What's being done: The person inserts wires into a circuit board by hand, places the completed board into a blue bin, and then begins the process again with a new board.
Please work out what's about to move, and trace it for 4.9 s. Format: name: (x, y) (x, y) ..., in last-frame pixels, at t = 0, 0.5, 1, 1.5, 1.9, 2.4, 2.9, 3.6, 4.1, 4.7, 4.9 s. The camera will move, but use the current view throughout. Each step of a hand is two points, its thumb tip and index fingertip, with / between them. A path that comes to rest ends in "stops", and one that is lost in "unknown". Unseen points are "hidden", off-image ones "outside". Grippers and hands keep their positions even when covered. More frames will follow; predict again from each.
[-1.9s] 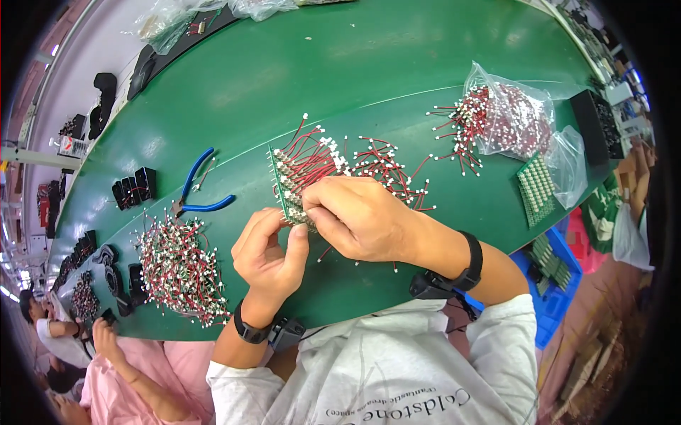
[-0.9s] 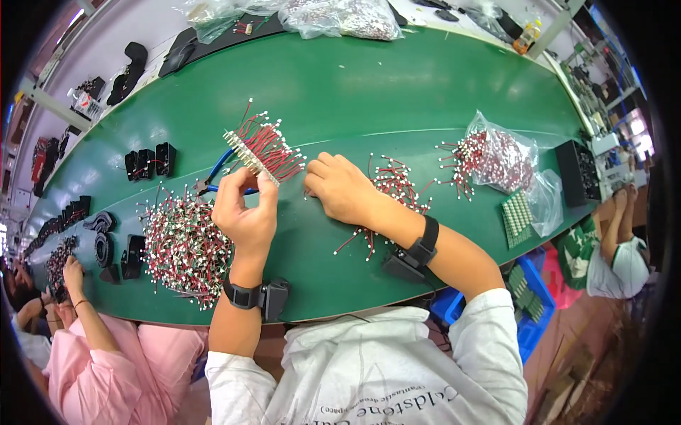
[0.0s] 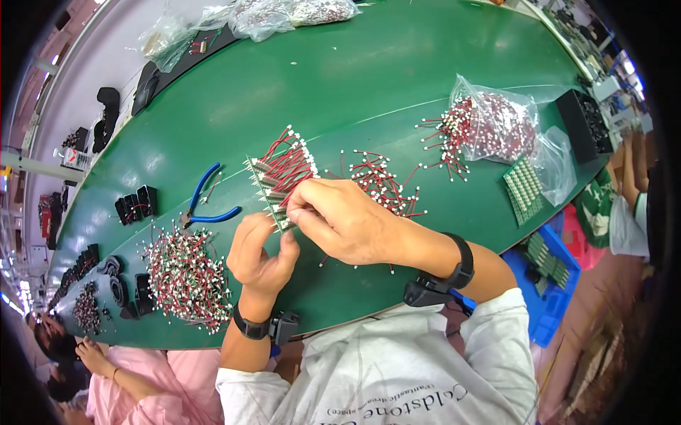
green circuit board filled with red wires: (270, 193) (270, 195) (263, 196) (259, 196) (257, 196) (257, 196) (265, 195) (270, 194) (273, 195) (212, 189) (214, 190)
left hand: (287, 228)/(274, 218) (286, 229)/(273, 216) (283, 231)/(270, 218) (281, 230)/(264, 217) (279, 230)/(263, 217) (278, 230)/(262, 216) (280, 230)/(268, 216) (284, 231)/(272, 217) (284, 229)/(272, 216) (222, 208)/(206, 201) (227, 206)/(210, 200)
right hand: (295, 215)/(300, 209) (296, 218)/(299, 213) (296, 216)/(301, 212) (293, 218)/(298, 220) (296, 216)/(296, 216) (297, 218)/(297, 216) (299, 218)/(306, 219) (293, 218)/(302, 218) (295, 217)/(304, 220) (292, 202)/(287, 193) (286, 210)/(280, 206)

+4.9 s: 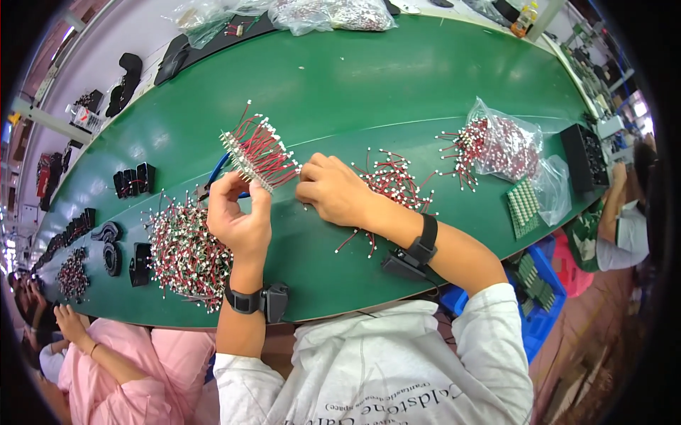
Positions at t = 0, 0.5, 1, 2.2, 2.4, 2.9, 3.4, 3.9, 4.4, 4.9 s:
green circuit board filled with red wires: (246, 163) (287, 170) (298, 173) (313, 175) (320, 177) (322, 177) (321, 181) (315, 225) (501, 286) (524, 253)
red wire with white connectors: (303, 199) (337, 182) (337, 191) (336, 183) (338, 185) (338, 188) (339, 190) hidden hidden hidden
left hand: (256, 180)/(239, 171) (294, 195)/(283, 183) (303, 201)/(294, 188) (318, 213)/(318, 198) (321, 214)/(322, 198) (322, 214)/(325, 200) (328, 217)/(329, 202) (302, 262)/(285, 234) (436, 316)/(451, 297) (371, 293)/(375, 280)
right hand: (308, 195)/(304, 190) (346, 175)/(330, 164) (349, 186)/(334, 178) (340, 203)/(345, 207) (339, 202)/(344, 204) (339, 203)/(345, 206) (343, 205)/(348, 206) (425, 244)/(439, 206) (503, 296)/(506, 288) (527, 263)/(527, 259)

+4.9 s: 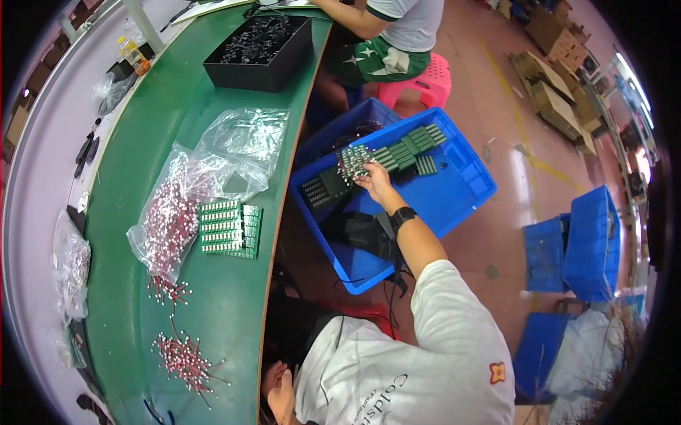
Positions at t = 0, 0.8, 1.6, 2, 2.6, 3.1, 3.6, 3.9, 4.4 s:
green circuit board with white sockets: (221, 227) (221, 227) (226, 229) (196, 233) (184, 316) (227, 414) (250, 419) (250, 414) (247, 414)
red wire with white connectors: hidden hidden hidden hidden (242, 348) (242, 348) (254, 334) (245, 331) (239, 384)
left hand: (286, 372)/(279, 362) (296, 369)/(287, 357) (264, 421)/(248, 408) (229, 377)/(200, 361) (180, 370)/(175, 364) outside/(216, 391) outside/(243, 394) (241, 424)/(240, 385) (258, 421)/(231, 386)
right hand: (367, 164)/(364, 161) (311, 192)/(304, 191) (245, 241)/(224, 198) (220, 241)/(193, 204) (210, 326)/(174, 293) (254, 407)/(215, 411) (258, 339)/(247, 334) (246, 333)/(243, 334) (238, 388)/(232, 386)

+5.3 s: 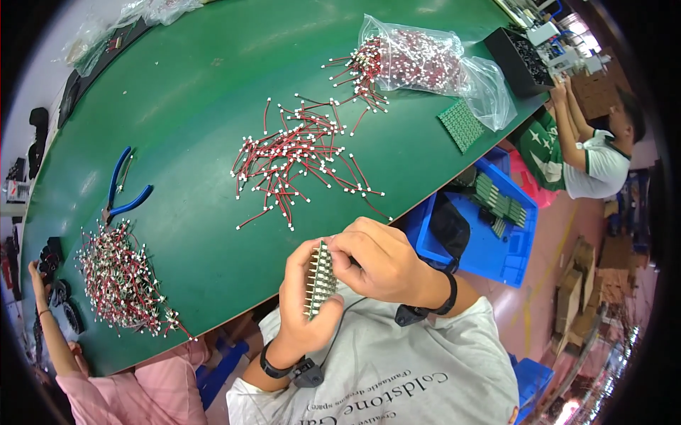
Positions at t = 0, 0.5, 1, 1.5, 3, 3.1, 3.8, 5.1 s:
green circuit board with white sockets: (320, 280) (328, 298) (305, 292) (302, 293) (315, 289) (314, 289) (315, 295) (282, 289)
red wire with white connectors: (338, 245) (348, 264) (344, 252) (339, 254) (334, 250) (334, 249) (340, 242) (304, 238)
red wire with white connectors: hidden hidden (372, 192) (366, 171) (329, 263) (329, 263) (327, 264) (311, 257)
left hand: (331, 297)/(316, 240) (334, 311)/(326, 256) (317, 308)/(301, 246) (315, 306)/(296, 249) (326, 299)/(308, 246) (325, 298)/(306, 246) (317, 303)/(305, 249) (293, 301)/(265, 244)
right hand: (337, 246)/(337, 242) (344, 266)/(347, 260) (392, 199)/(392, 187) (384, 185)/(385, 178) (333, 263)/(332, 260) (333, 262)/(332, 259) (330, 265)/(329, 260) (362, 204)/(363, 204)

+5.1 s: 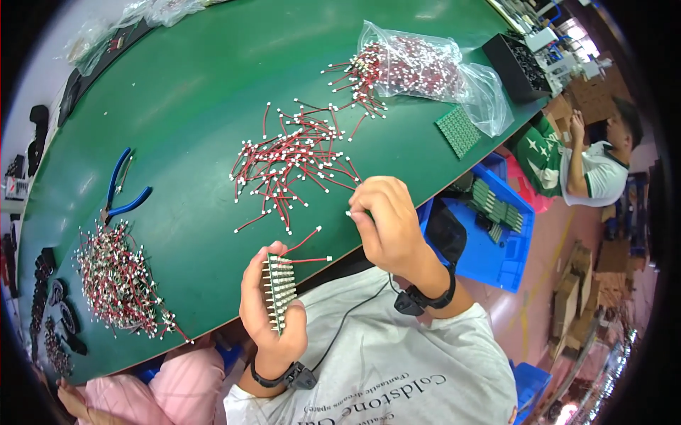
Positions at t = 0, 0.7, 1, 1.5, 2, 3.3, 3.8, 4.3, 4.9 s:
green circuit board with white sockets: (279, 292) (273, 280) (280, 285) (285, 287) (287, 286) (262, 284) (265, 287) (269, 270) (274, 279)
red wire with white connectors: (301, 242) (290, 226) (300, 230) (308, 235) (308, 235) (286, 235) (288, 238) (290, 219) (297, 227)
red wire with white connectors: (309, 260) (299, 240) (298, 248) (311, 242) (311, 241) (289, 244) (292, 246) (295, 227) (300, 236)
red wire with white connectors: (355, 211) (305, 280) (293, 270) (292, 266) (292, 265) (293, 262) (295, 264) (297, 243) hidden
red wire with white connectors: hidden hidden hidden hidden hidden (357, 174) (349, 160) (298, 290) (284, 262)
left hand: (290, 305)/(263, 247) (285, 289)/(251, 237) (290, 287)/(259, 240) (292, 293)/(268, 241) (291, 292)/(268, 238) (270, 298)/(243, 237) (271, 298)/(243, 240) (279, 281)/(247, 226) (283, 280)/(252, 232)
right hand: (359, 208)/(361, 208) (304, 276)/(306, 272) (294, 268)/(298, 264) (293, 262)/(297, 259) (293, 261)/(296, 257) (379, 192)/(373, 182) (353, 157)/(355, 154) (306, 280)/(299, 277) (290, 264)/(288, 258)

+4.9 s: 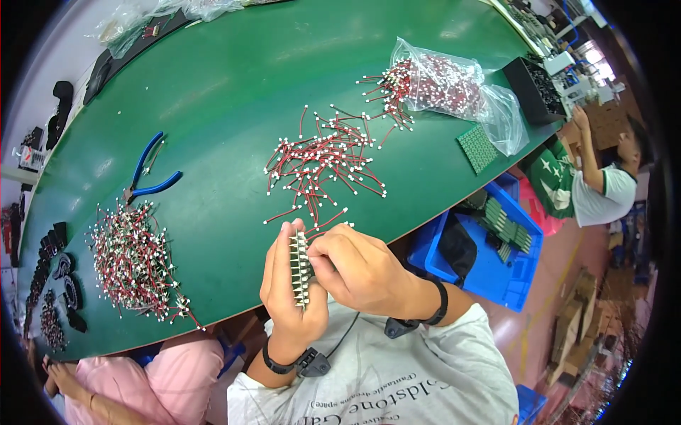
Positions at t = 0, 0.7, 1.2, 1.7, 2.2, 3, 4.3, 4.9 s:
green circuit board with white sockets: (300, 270) (306, 277) (244, 300) (238, 287) (265, 275) (280, 272) (256, 276) (232, 276)
red wire with white connectors: (328, 222) (326, 232) (254, 255) (246, 238) (285, 223) (304, 226) (276, 225) (234, 232)
red wire with white connectors: (330, 231) (333, 232) (257, 262) (248, 248) (290, 232) (307, 234) (280, 235) (237, 241)
red wire with white connectors: (313, 253) (316, 256) (268, 288) (263, 271) hidden hidden hidden hidden
red wire with white connectors: hidden hidden (270, 220) (287, 209) (274, 266) (290, 263) (289, 262) (252, 266)
left hand: (307, 273)/(285, 222) (307, 286)/(291, 230) (255, 313)/(217, 261) (248, 299)/(208, 250) (276, 273)/(240, 232) (291, 270)/(263, 227) (267, 285)/(230, 234) (241, 292)/(203, 240)
right hand: (319, 256)/(319, 249) (318, 263)/(320, 259) (283, 225)/(278, 218) (289, 219)/(284, 213) (282, 270)/(278, 264) (300, 267)/(295, 262) (309, 244)/(306, 239) (319, 213)/(315, 208)

